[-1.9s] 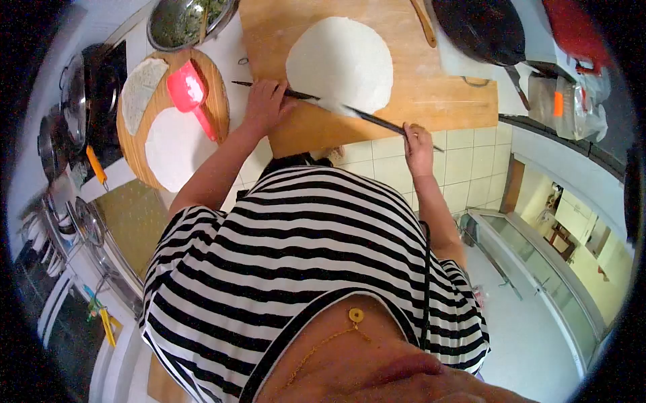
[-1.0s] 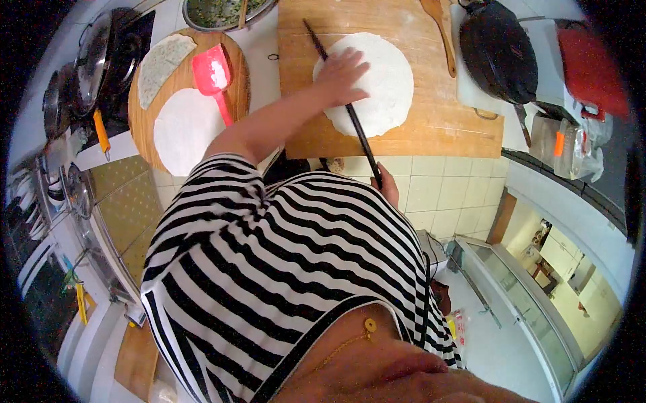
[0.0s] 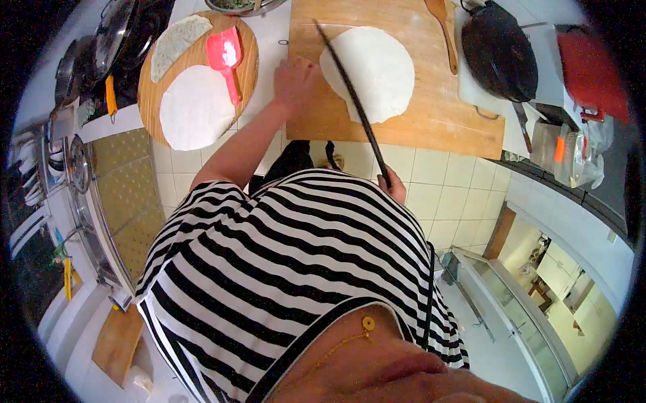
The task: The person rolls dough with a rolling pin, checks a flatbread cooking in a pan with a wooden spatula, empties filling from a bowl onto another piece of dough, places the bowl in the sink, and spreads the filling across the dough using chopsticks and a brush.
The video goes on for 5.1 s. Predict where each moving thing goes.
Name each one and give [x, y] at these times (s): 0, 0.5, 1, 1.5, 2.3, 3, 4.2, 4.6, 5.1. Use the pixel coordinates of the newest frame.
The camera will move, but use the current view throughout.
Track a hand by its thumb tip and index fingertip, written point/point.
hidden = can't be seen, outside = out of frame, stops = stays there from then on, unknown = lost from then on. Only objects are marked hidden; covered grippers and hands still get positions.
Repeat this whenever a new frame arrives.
long dark rolling pin: [360, 108] [369, 80] [367, 80] [366, 81] [468, 95] [404, 74] [390, 74] [382, 83] [387, 61]
round rolled dough sheet: [369, 74] [368, 74] [366, 74] [387, 77] [461, 100] [417, 71] [390, 51] [386, 55] [387, 47]
left hand: [322, 73]/[314, 53] [328, 63]/[319, 57] [326, 65]/[324, 69] [398, 53]/[398, 46] [453, 56]/[460, 52] [381, 39]/[393, 37] [346, 48]/[349, 38] [368, 98]/[376, 73] [367, 62]/[366, 37]
right hand: [379, 174]/[384, 164] [374, 149]/[379, 137] [374, 147]/[378, 136] [377, 146]/[382, 135] [467, 167]/[471, 165] [423, 139]/[427, 135] [429, 106]/[433, 93] [379, 92]/[387, 75] [390, 83]/[407, 67]

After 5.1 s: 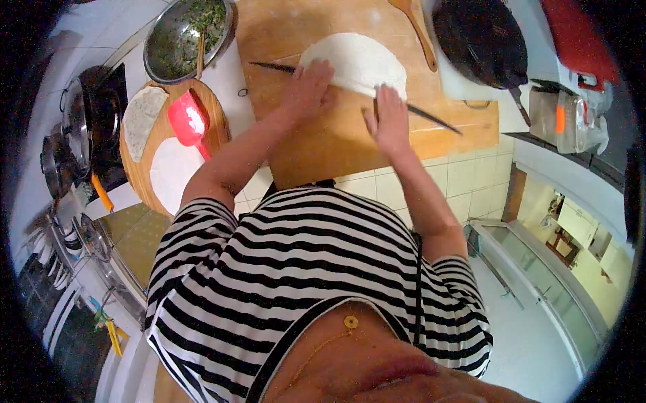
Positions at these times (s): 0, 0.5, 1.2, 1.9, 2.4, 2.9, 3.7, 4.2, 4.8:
long dark rolling pin: [356, 88] [362, 74] [331, 144] [314, 134] [311, 79] [257, 98] [310, 68] stops
round rolled dough sheet: [354, 65] [358, 60] [351, 87] stops
wooden spatula: [418, 27] [418, 27] [418, 27] [418, 27] [418, 27] [418, 27] [419, 13] [423, 37] [522, 155]
black electric pan lid: [480, 40] [480, 40] [480, 40] [480, 40] [480, 40] [480, 40] [480, 40] [480, 40] [500, 47]
left hand: [336, 91]/[328, 61] [318, 61]/[303, 37] [310, 130]/[300, 102] [313, 125]/[302, 94] [322, 69]/[314, 55] [258, 95]/[254, 84] [309, 131]/[306, 116] [323, 98]/[313, 74] [524, 91]/[533, 86]
right hand: [367, 109]/[381, 85] [415, 104]/[420, 93] [383, 194]/[385, 183] [359, 191]/[360, 176] [371, 156]/[375, 140] [412, 210]/[413, 206] [416, 48]/[415, 41] [422, 70]/[422, 61] [505, 182]/[506, 174]

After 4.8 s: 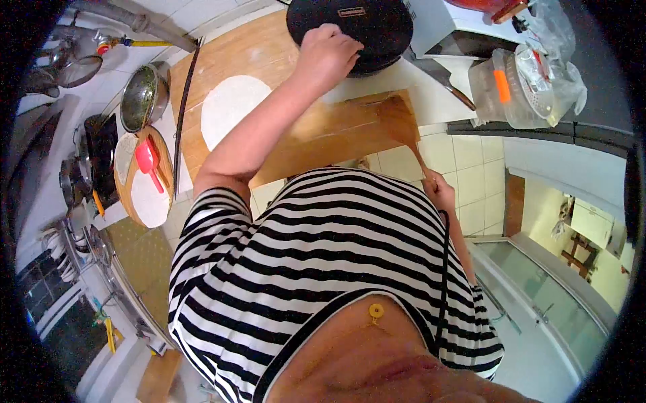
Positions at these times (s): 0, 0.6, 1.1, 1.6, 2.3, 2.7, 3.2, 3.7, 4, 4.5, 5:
wooden spatula: [408, 136] [445, 102] [419, 30] outside outside [407, 17] [386, 19] [407, 38] [409, 31] [405, 36] [404, 54]
black electric pan lid: [350, 27] [355, 6] outside outside outside stops
round stuffed flatbread: hidden [347, 36] [347, 36] [347, 36] [347, 36] [347, 36] [347, 36] [338, 33] [333, 32] stops
left hand: [349, 56]/[357, 44] [380, 9]/outside unknown
right hand: [421, 180]/[424, 169] [453, 156]/[457, 143] unknown

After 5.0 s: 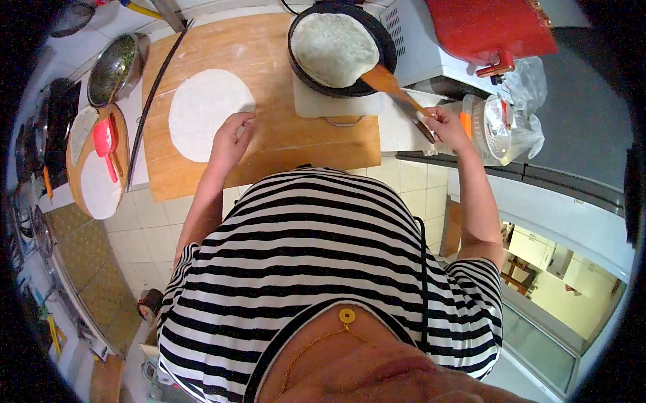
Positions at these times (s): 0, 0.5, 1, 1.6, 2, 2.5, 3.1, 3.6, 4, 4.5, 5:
wooden spatula: [393, 89] [401, 82] [386, 89] [372, 84] [408, 78] [352, 68] [363, 32] [361, 31] [337, 46] [329, 62] [358, 65]
round stuffed flatbread: [334, 49] [336, 51] [336, 50] [339, 49] [400, 23] [342, 52] stops
left hand: [252, 124]/[252, 113] [256, 127]/[256, 116] [250, 131]/[250, 121] [255, 133]/[253, 123] [257, 135]/[255, 126] [255, 140]/[254, 131] [251, 140]/[249, 131] [253, 138]/[250, 131] [258, 138]/[256, 130] [255, 142]/[254, 133] [255, 136]/[252, 127]
right hand: [422, 117]/[422, 112] [425, 98]/[429, 102] [407, 109]/[407, 113] [372, 97]/[370, 100] [406, 95]/[410, 81] [376, 106]/[377, 87] [387, 56]/[379, 43] [389, 64]/[385, 52] [359, 69]/[358, 62] [355, 91]/[355, 83] [383, 101]/[381, 92]

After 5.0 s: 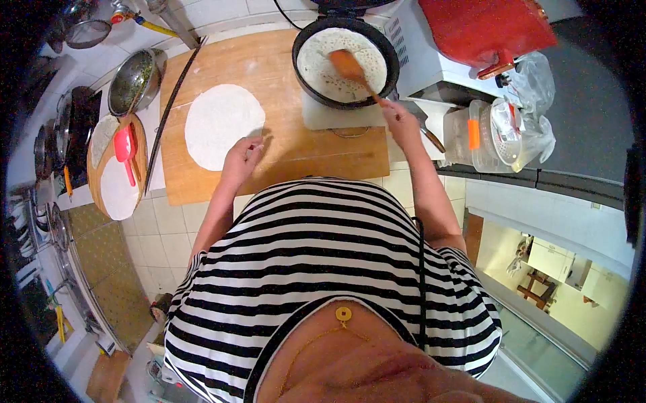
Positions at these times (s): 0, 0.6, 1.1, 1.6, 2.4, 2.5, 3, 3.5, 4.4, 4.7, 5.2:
wooden spatula: [357, 76] outside outside [395, 63] [395, 152] [380, 149] [343, 140] [337, 145] [355, 146] stops
black electric pan lid: [351, 4] [351, 4] outside [356, 5] [349, 65] [348, 57] stops
steel bowl of green filling: [135, 83] [135, 83] [135, 83] [135, 83] [135, 83] [135, 83] [135, 83] [135, 83] [130, 84] [117, 108] [147, 120]
wooden chopsticks: [135, 101] [135, 101] [135, 101] [135, 101] [135, 101] [135, 101] [135, 101] [135, 101] [135, 101] [132, 123] [159, 127]
left hand: [260, 146]/[259, 138] outside outside unknown
right hand: [383, 109]/[382, 101] [422, 43]/[419, 34] [416, 28]/[414, 22] unknown

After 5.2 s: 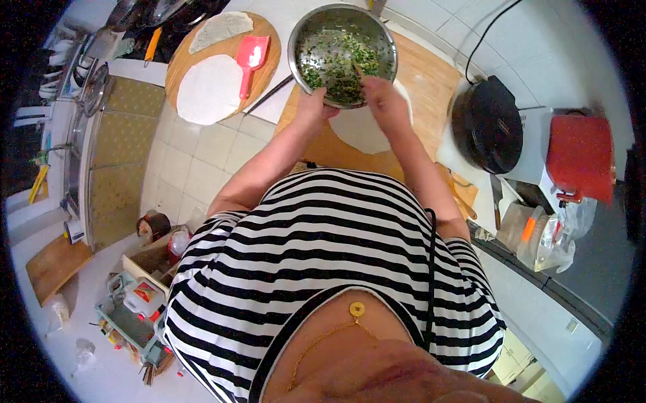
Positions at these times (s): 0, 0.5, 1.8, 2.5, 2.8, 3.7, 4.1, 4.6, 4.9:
steel bowl of green filling: [342, 55] [343, 67] [389, 74] [404, 86] [402, 82] [403, 84] [401, 84] [396, 80] [401, 86]
wooden chopsticks: [359, 74] [404, 92] [383, 110] [419, 110] [415, 113] [386, 125] [383, 123] [384, 131] [393, 113]
left hand: [324, 85]/[327, 80] [325, 96]/[325, 93] [348, 97]/[334, 64] [352, 96]/[359, 67] [350, 91]/[355, 61] [354, 98]/[355, 67] [351, 97]/[350, 66] [348, 94]/[343, 63] [347, 101]/[343, 68]
right hand: [366, 94]/[365, 81] [438, 113]/[431, 109] [386, 123]/[385, 114] [417, 115]/[414, 107] [419, 123]/[417, 113] [387, 149]/[384, 137] [386, 143]/[384, 132] [399, 136]/[396, 128] [411, 114]/[407, 109]

